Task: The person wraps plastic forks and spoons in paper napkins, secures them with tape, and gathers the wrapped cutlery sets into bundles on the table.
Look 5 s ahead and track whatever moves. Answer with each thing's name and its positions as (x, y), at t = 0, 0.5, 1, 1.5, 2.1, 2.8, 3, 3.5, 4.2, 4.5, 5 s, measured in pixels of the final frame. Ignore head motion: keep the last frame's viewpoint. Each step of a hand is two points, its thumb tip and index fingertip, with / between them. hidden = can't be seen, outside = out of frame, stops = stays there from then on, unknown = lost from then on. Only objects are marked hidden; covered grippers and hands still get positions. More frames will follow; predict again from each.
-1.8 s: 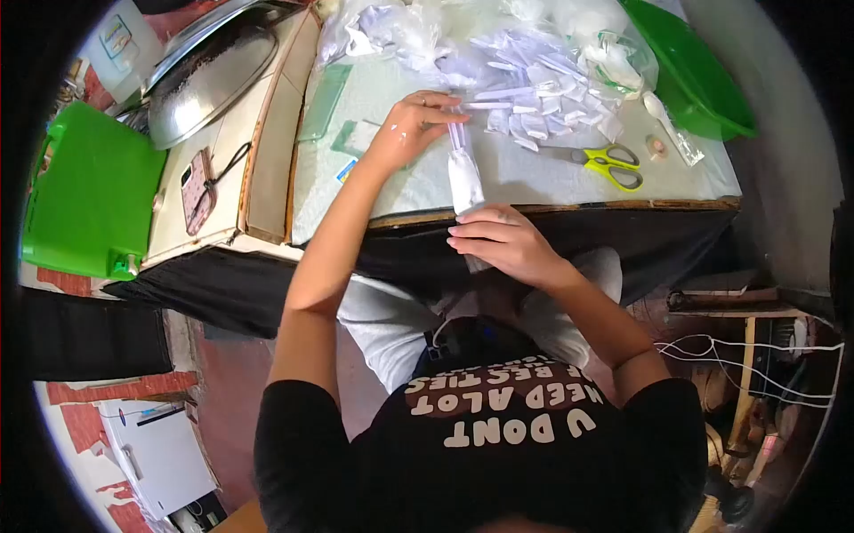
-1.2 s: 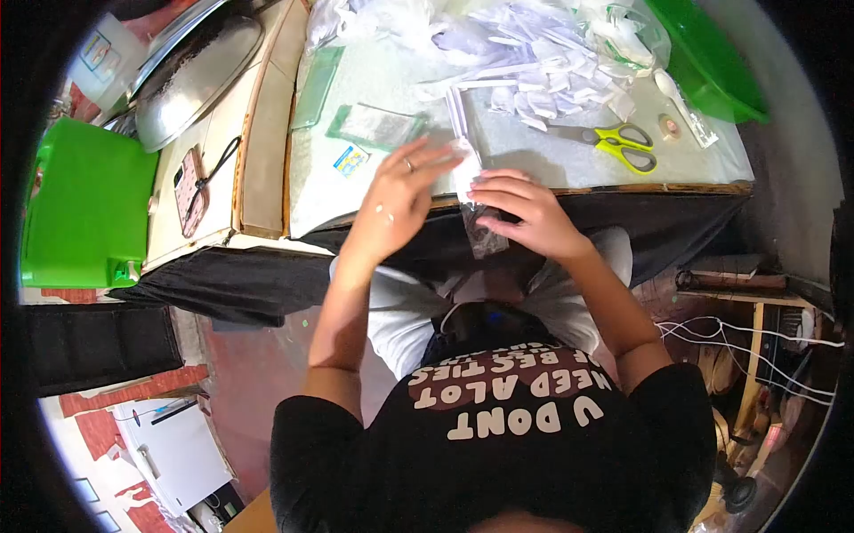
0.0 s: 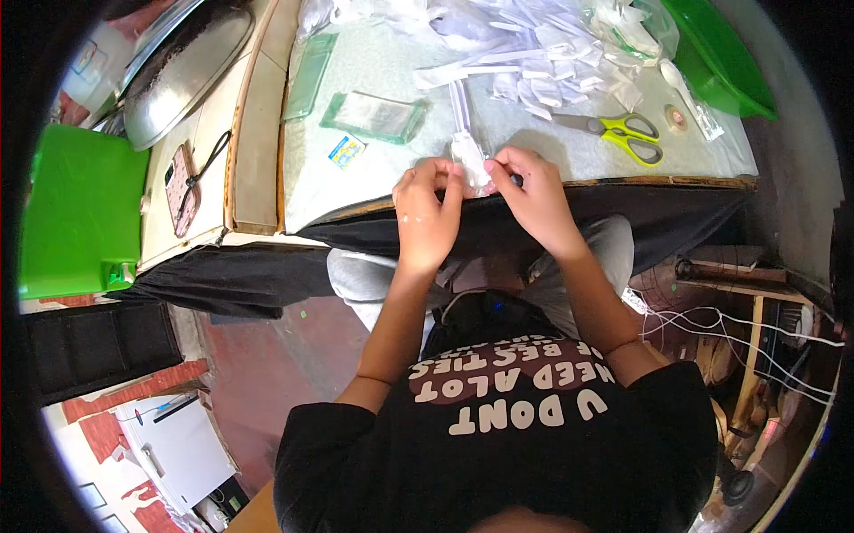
napkin-wrapped plastic cutlery in clear sleeve: (466, 145) (472, 145) (479, 134) (490, 131) (480, 120) stops
roll of clear tape: (675, 117) (675, 117) (675, 117) (675, 117) (569, 103) (495, 150) (499, 163) (498, 169) (505, 180) (502, 178) (498, 173)
left hand: (457, 170)/(454, 176) (456, 171)/(449, 175) (472, 182)/(481, 161) (470, 182)/(482, 161) (487, 185)/(495, 151) (492, 181)/(454, 118) (508, 205)/(463, 134) (512, 212)/(472, 144) (516, 221)/(491, 159) (512, 219)/(483, 157) (505, 204)/(485, 152)
right hand: (490, 166)/(496, 172) (489, 170)/(495, 175) (487, 170)/(495, 175) (652, 119)/(654, 112) (581, 128)/(577, 111) (509, 182)/(510, 162) (518, 191)/(520, 148) (523, 203)/(516, 180) (526, 221)/(512, 187) (524, 218)/(510, 192) (521, 207)/(521, 184)

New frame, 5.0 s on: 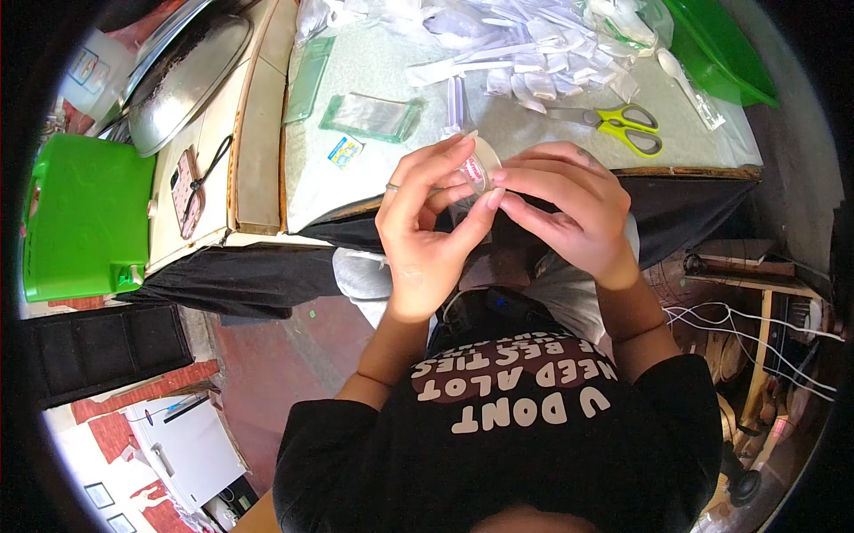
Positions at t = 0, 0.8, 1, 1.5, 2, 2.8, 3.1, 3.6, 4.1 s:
roll of clear tape: (482, 165) (488, 161) (487, 164) (496, 170) (484, 170) (468, 174) (478, 176) (480, 180) (477, 186)
left hand: (492, 197)/(468, 145) (499, 196)/(477, 137) (495, 196)/(477, 139) (502, 197)/(493, 143) (489, 194)/(484, 144) (484, 202)/(460, 155) (489, 207)/(467, 146) (491, 213)/(475, 150) (487, 220)/(471, 161)
right hand: (507, 199)/(503, 175) (508, 195)/(516, 169) (508, 199)/(511, 175) (519, 184)/(509, 162) (506, 178)/(508, 169) (507, 176)/(508, 170) (502, 183)/(492, 152) (505, 185)/(505, 171) (498, 179)/(508, 172)

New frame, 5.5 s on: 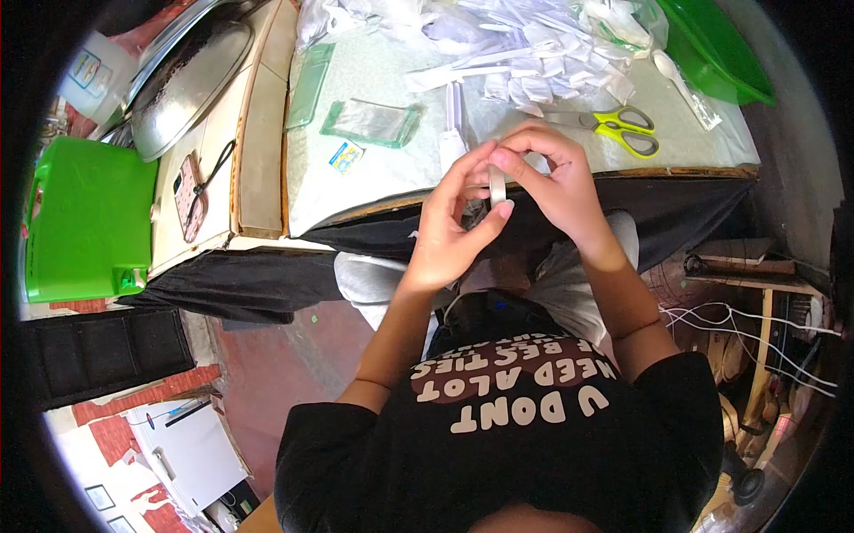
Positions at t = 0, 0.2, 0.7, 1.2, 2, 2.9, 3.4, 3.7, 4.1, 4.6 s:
roll of clear tape: (495, 185) (484, 214) (486, 233) (477, 218) (444, 220) (470, 244) (473, 242) (472, 242) (459, 233) (378, 182)
scissors with yellow-green handles: (607, 124) (607, 124) (607, 124) (607, 122) (604, 180) (575, 206) (575, 207) (573, 207) (596, 177) (593, 139)
left hand: (506, 205)/(487, 142) (498, 209)/(499, 188) (501, 221)/(487, 166) (495, 243)/(473, 160) (466, 227)/(436, 153) (493, 259)/(481, 185) (498, 260)/(487, 187) (496, 259)/(486, 183) (482, 249)/(461, 165) (403, 185)/(371, 133)
right hand: (497, 159)/(500, 157) (505, 148)/(512, 146) (490, 155)/(494, 145) (639, 139)/(633, 120) (636, 194)/(627, 176) (604, 227)/(592, 202) (606, 221)/(596, 204) (606, 220)/(596, 205) (623, 195)/(610, 168) (620, 149)/(616, 130)

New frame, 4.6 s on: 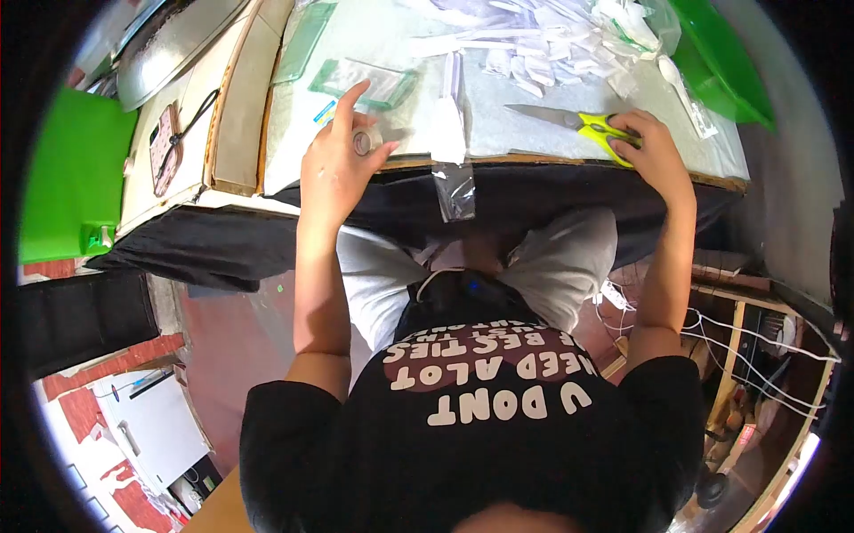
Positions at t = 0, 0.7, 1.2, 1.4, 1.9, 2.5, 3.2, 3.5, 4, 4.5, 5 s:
napkin-wrapped plastic cutlery in clear sleeve: (448, 124) (448, 124) (448, 124) (448, 124) (450, 113) (453, 111) (454, 116) (454, 114) (455, 109) (453, 133) (458, 190)
left hand: (392, 146)/(367, 88) (428, 182)/(454, 143) (395, 180)/(420, 145) (403, 189)/(424, 161) (438, 168)/(435, 160) (443, 142)/(439, 141) (441, 138)/(432, 151) (444, 134)/(425, 125) (445, 130)/(436, 130) (444, 159)/(446, 140) (451, 215)/(451, 192)
right hand: (617, 140)/(615, 121) (495, 152)/(496, 126) (529, 124)/(531, 118) (517, 157)/(536, 88) (463, 175)/(491, 103) (470, 139)/(533, 86) (472, 141)/(525, 86) (471, 145)/(521, 82) (461, 138)/(525, 82) (461, 162)/(535, 94) (469, 214)/(544, 130)

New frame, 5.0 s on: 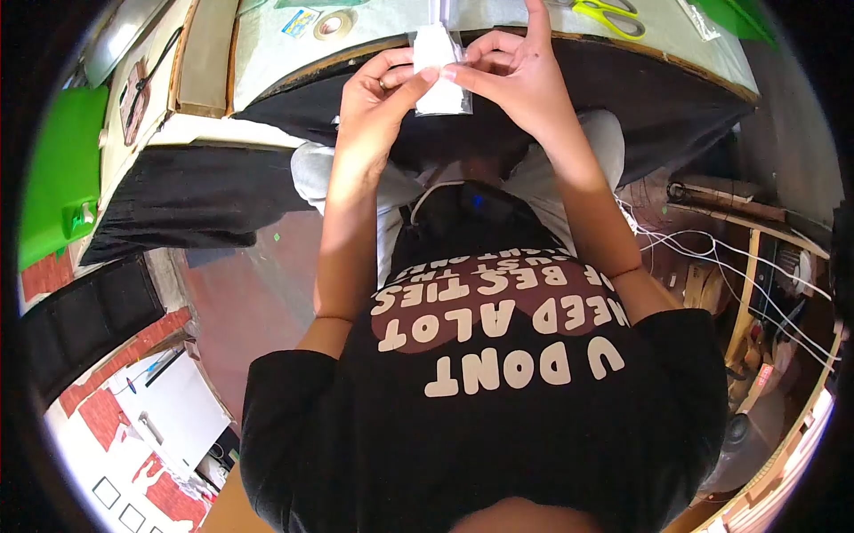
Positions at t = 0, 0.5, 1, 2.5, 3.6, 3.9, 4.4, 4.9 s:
napkin-wrapped plastic cutlery in clear sleeve: (438, 51) (440, 57) (425, 3) (427, 2) hidden hidden hidden hidden
left hand: (432, 77)/(429, 55) (433, 84)/(429, 64) (427, 34)/(417, 16) (427, 36)/(419, 17) (384, 173)/(387, 142) (411, 251)/(412, 202) (432, 242)/(428, 195) (443, 245)/(446, 196)
right hand: (452, 70)/outside (486, 59)/outside (451, 6)/outside outside (465, 221)/(443, 192) (458, 232)/(431, 199) (474, 233)/(458, 190) (492, 244)/(473, 199)

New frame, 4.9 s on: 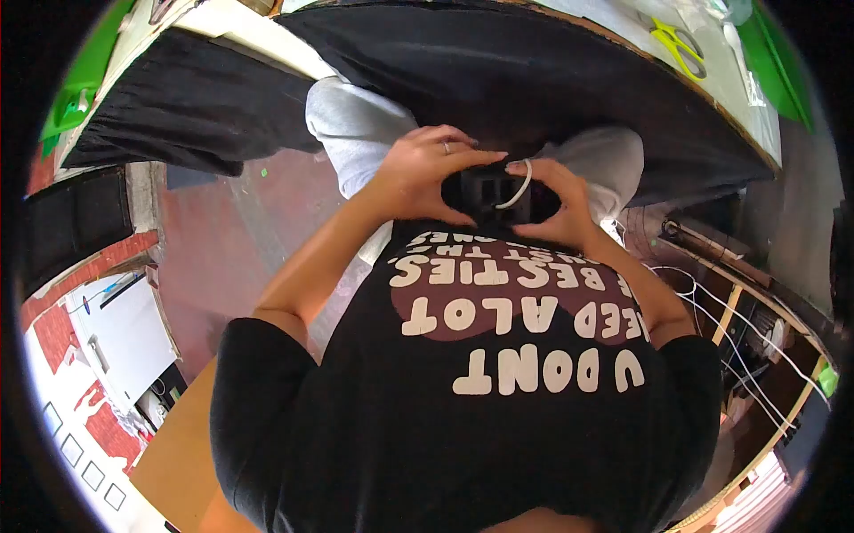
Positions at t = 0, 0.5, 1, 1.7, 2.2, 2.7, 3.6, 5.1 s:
left hand: (470, 209)/(492, 159) (448, 240)/(482, 210) (456, 240)/(479, 243) (435, 229)/(434, 177) (418, 259)/(452, 228) (415, 258)/(443, 249) (424, 241)/(445, 202) (465, 177)/(478, 127)
right hand: (518, 222)/(515, 171) (507, 250)/(498, 207) (518, 252)/(496, 237) (515, 241)/(507, 213) (529, 207)/(522, 200) (501, 236)/(481, 230) (527, 190)/(511, 159) (513, 180)/(499, 133)

